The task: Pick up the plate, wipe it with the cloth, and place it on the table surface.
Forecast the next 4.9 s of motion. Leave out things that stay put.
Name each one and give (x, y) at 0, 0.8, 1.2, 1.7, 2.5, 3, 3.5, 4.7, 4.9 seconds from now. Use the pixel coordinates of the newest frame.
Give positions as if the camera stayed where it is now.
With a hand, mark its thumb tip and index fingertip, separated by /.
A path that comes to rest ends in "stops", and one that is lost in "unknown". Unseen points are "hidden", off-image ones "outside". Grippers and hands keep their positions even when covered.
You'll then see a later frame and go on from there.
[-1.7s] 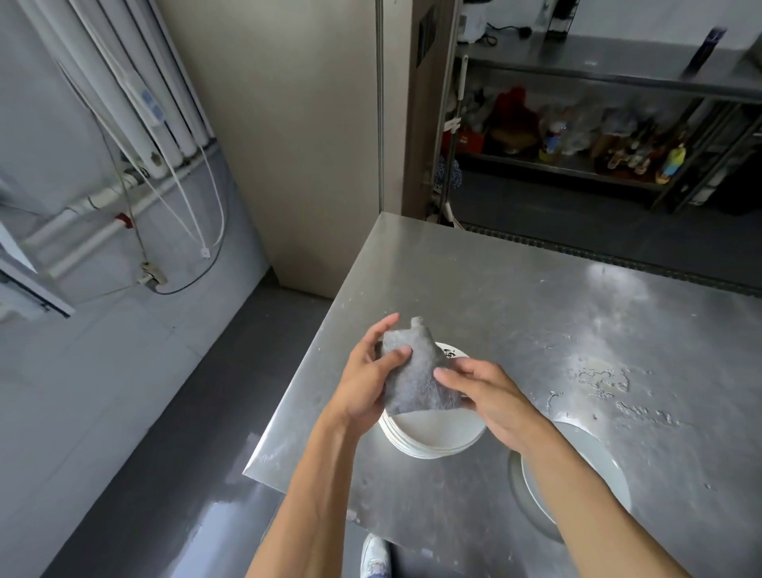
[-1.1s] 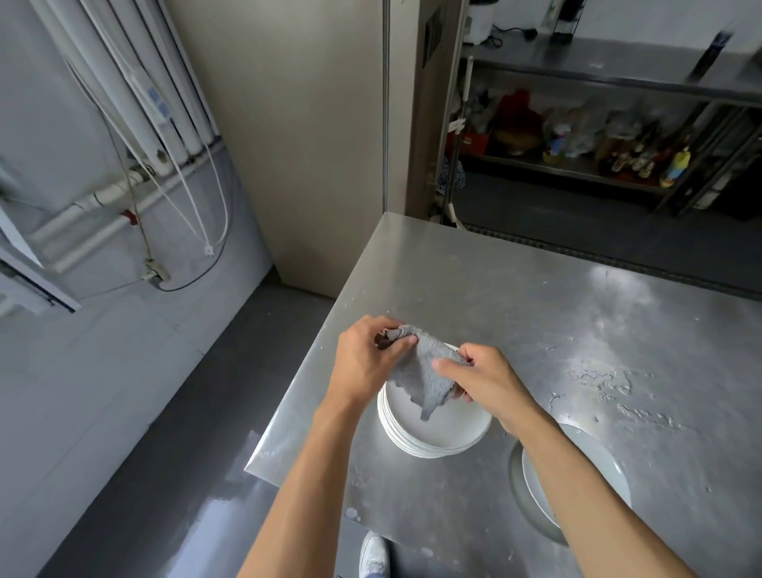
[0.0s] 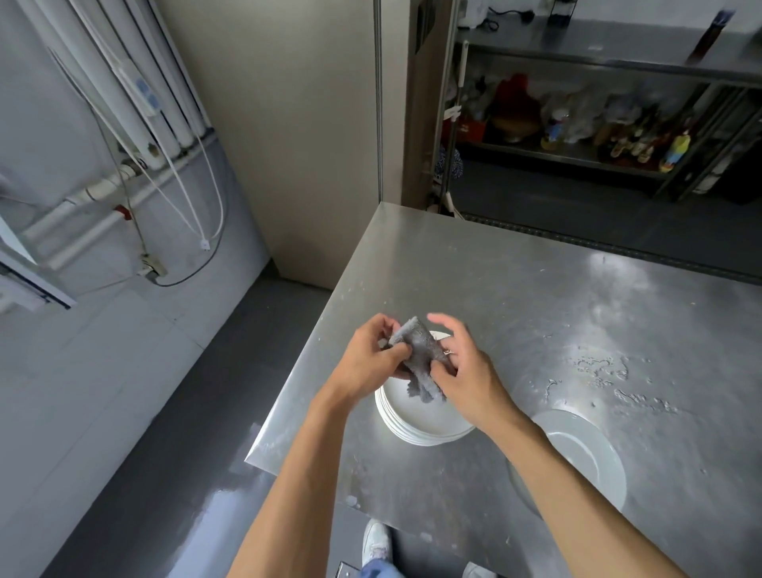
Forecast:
grey cleaning cloth: (421, 358) (436, 382) (437, 381) (439, 379) (415, 371) (401, 350) (433, 362) (448, 335) (420, 344)
white plate with calligraphy: (429, 384) (429, 384) (436, 381) (437, 378) (430, 365) (441, 371) (414, 354) (444, 365) (451, 361)
left hand: (404, 348)/(401, 340) (382, 368)/(383, 354) (388, 382)/(397, 377) (390, 387)/(395, 362) (374, 381)/(376, 355) (380, 380)/(387, 347) (365, 375)/(368, 346) (383, 379)/(391, 345) (386, 375)/(394, 341)
right hand: (436, 366)/(425, 324) (435, 401)/(436, 377) (443, 393)/(441, 372) (442, 395)/(440, 369) (443, 381)/(417, 372) (406, 365)/(397, 347) (441, 371)/(439, 370) (448, 328)/(444, 334) (427, 337)/(413, 330)

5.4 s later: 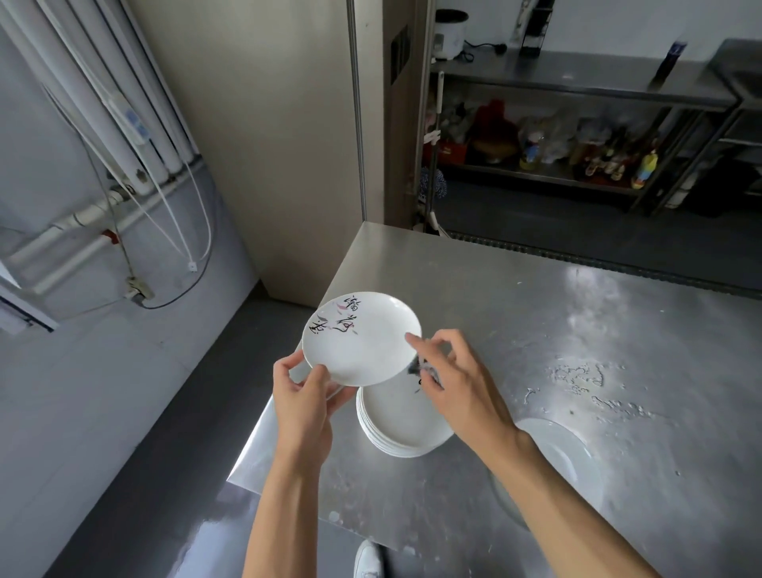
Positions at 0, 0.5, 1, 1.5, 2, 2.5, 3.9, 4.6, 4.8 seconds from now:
grey cleaning cloth: (424, 367) (446, 365) (437, 355) (423, 335) (409, 364) (391, 337) (432, 338) (352, 358) (357, 361)
white plate with calligraphy: (362, 338) (399, 346) (406, 354) (408, 359) (389, 360) (401, 363) (384, 369) stops
left hand: (329, 366)/(312, 352) (360, 367)/(352, 345) (376, 371)/(384, 365) (380, 369)/(382, 361) (360, 369)/(364, 366) (375, 369)/(377, 362) (341, 372)/(354, 359) (346, 363)/(365, 353) (342, 361)/(364, 361)
right hand: (430, 370)/(410, 338) (439, 372)/(433, 372) (437, 361)/(439, 337) (426, 344)/(425, 322) (420, 375)/(409, 367) (400, 355)/(387, 341) (430, 337)/(425, 329) (359, 363)/(346, 361) (365, 370)/(354, 366)

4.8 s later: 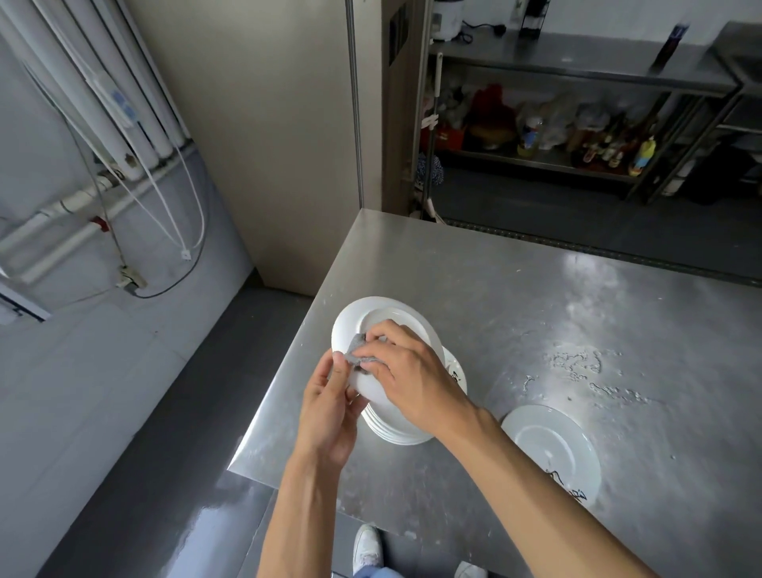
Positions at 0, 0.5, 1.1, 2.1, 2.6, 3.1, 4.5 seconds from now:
grey cleaning cloth: (360, 350) (412, 356) (406, 299) (425, 355) (407, 298) (461, 341) (607, 445)
white plate with calligraphy: (388, 353) (381, 333) (418, 357) (382, 333) (423, 354) (383, 320) (524, 388)
left hand: (345, 351)/(366, 350) (333, 338)/(352, 335) (379, 340)/(396, 333) (335, 335)/(358, 332) (386, 338)/(402, 331) (337, 329)/(353, 321) (475, 398)/(472, 351)
right hand: (368, 359)/(356, 355) (425, 364)/(412, 355) (423, 305)/(408, 294) (438, 367)/(421, 356) (425, 304)/(408, 295) (458, 347)/(455, 313) (599, 393)/(594, 383)

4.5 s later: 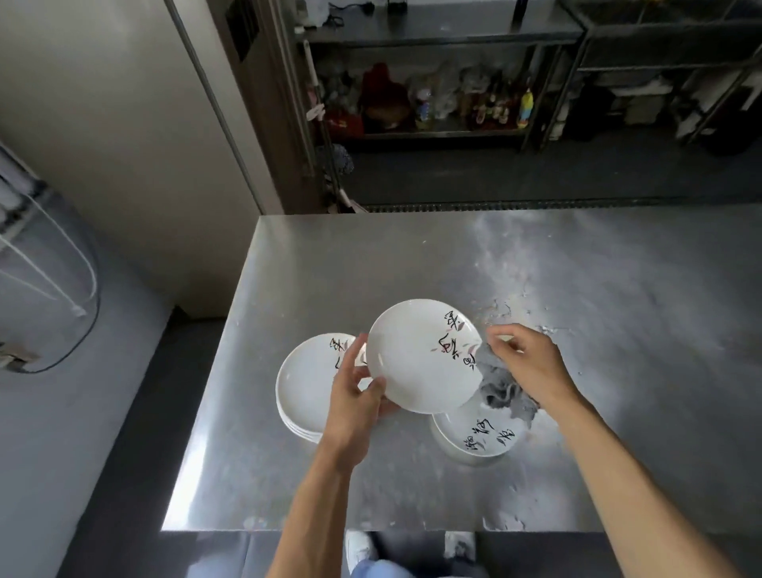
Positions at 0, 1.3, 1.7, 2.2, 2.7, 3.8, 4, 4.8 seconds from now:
grey cleaning cloth: (505, 386) (518, 447) (501, 403) (345, 355) (327, 383) (319, 371) (321, 387) (310, 335)
white plate with calligraphy: (425, 356) (476, 408) stops
white plate with calligraphy: (326, 384) (326, 384) (326, 384) (326, 384) (326, 384) (323, 384) (323, 384) (312, 366)
left hand: (381, 381)/(369, 336) (435, 425)/(441, 386) (443, 394)/(439, 387) (326, 378)/(331, 364) (285, 411)/(282, 385) (280, 409)/(275, 388) (278, 409)/(272, 391) (267, 407)/(261, 380)
right hand: (490, 341)/(484, 333) (522, 412)/(517, 413) (500, 372)/(501, 370) (356, 368)/(338, 355) (332, 406)/(321, 369) (329, 373)/(337, 382) (322, 378)/(321, 351) (334, 355)/(318, 332)

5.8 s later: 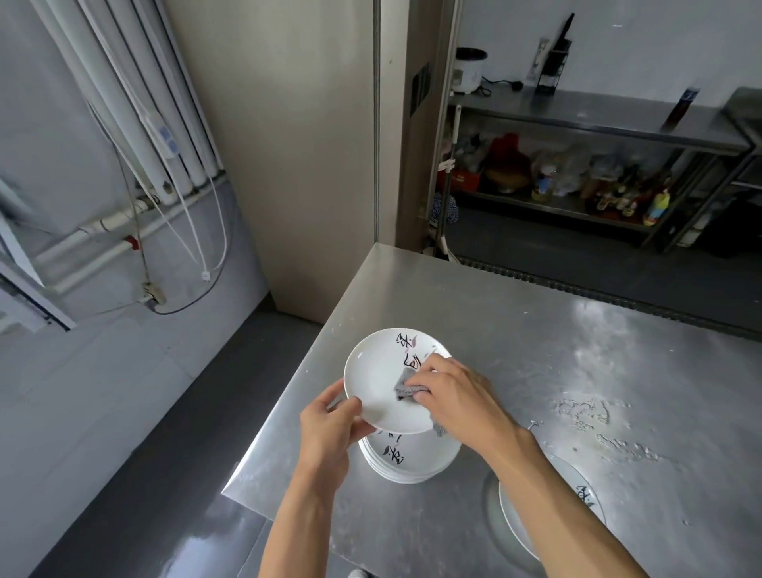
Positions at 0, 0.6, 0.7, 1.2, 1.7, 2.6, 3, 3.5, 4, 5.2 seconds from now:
grey cleaning cloth: (412, 387) (423, 351) (408, 351) (406, 379) (397, 363) (438, 412) (457, 417) (465, 403) (462, 374) (421, 363)
white plate with calligraphy: (400, 380) (410, 370) (420, 370) (380, 355) (420, 373) (382, 360) (405, 364) (414, 366) stops
left hand: (361, 410)/(362, 381) (376, 404)/(369, 361) (383, 401)/(382, 352) (353, 387)/(346, 342) (379, 403)/(387, 351) (351, 397)/(346, 359) (379, 398)/(352, 354) (404, 399)/(424, 384) (389, 380)/(390, 370) (388, 368)/(393, 362)
right hand: (416, 389)/(406, 380) (429, 350)/(424, 332) (407, 344)/(399, 328) (411, 379)/(395, 372) (396, 360)/(383, 340) (438, 399)/(422, 369) (451, 400)/(446, 390) (456, 389)/(451, 372) (464, 372)/(463, 348) (417, 354)/(412, 336)

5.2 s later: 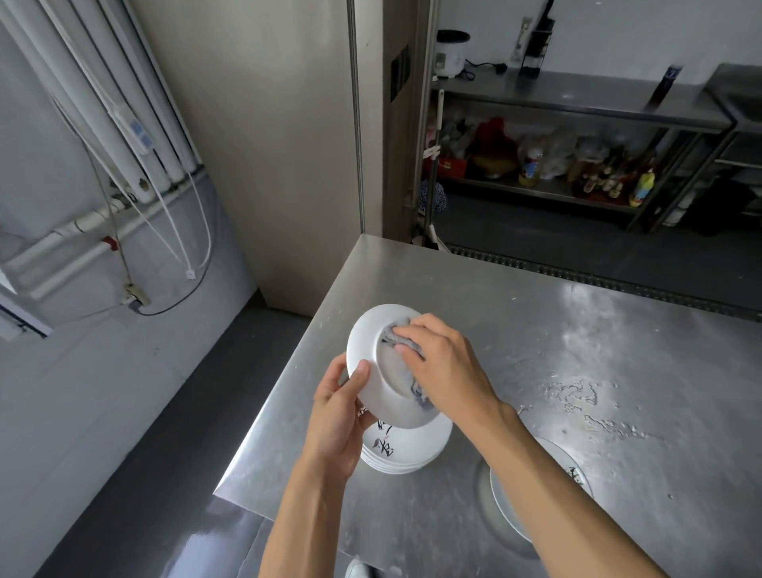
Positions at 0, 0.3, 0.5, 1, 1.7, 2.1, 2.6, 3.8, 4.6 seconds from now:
grey cleaning cloth: (405, 355) (396, 385) (424, 375) (441, 338) (386, 353) (358, 383) (410, 368) (374, 386) (405, 324)
white plate with calligraphy: (399, 365) (375, 358) (377, 361) (401, 367) (403, 377) (364, 352) (355, 354) (365, 356) (405, 386)
left hand: (371, 362)/(376, 356) (343, 359)/(352, 348) (347, 362)/(356, 355) (365, 368)/(374, 354) (374, 367)/(390, 355) (320, 355)/(344, 346) (307, 363)/(319, 349) (319, 363)/(338, 353) (364, 368)/(380, 356)
right hand: (400, 346)/(395, 328) (392, 384)/(383, 373) (423, 368)/(413, 361) (441, 328)/(435, 307) (391, 349)/(371, 337) (369, 392)/(350, 381) (428, 378)/(407, 363) (383, 394)/(372, 393) (410, 321)/(401, 317)

